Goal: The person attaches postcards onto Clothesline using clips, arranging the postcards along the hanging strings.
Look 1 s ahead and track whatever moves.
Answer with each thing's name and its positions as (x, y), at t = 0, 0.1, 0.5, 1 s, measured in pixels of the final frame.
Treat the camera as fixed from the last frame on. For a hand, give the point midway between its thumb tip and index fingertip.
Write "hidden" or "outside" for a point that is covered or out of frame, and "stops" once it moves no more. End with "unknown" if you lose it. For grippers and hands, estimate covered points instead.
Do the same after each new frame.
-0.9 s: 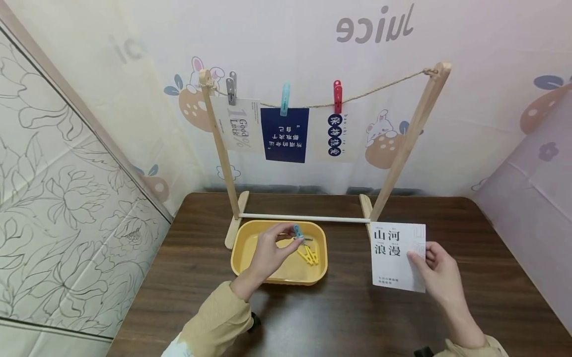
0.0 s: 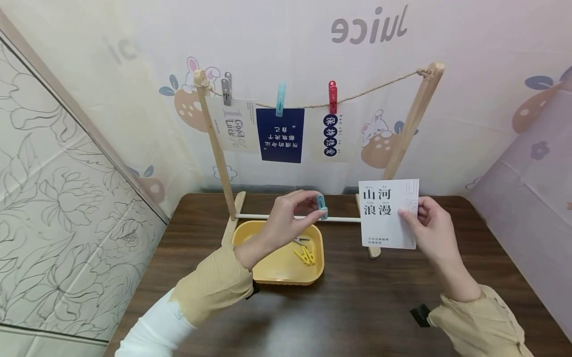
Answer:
white postcard with black Chinese characters: (389, 213) (389, 209) (390, 189) (389, 170)
light blue clothes clip: (322, 205) (325, 201) (337, 177) (354, 149)
left hand: (333, 207) (336, 203) (349, 178) (366, 147)
right hand: (414, 209) (414, 203) (414, 183) (413, 166)

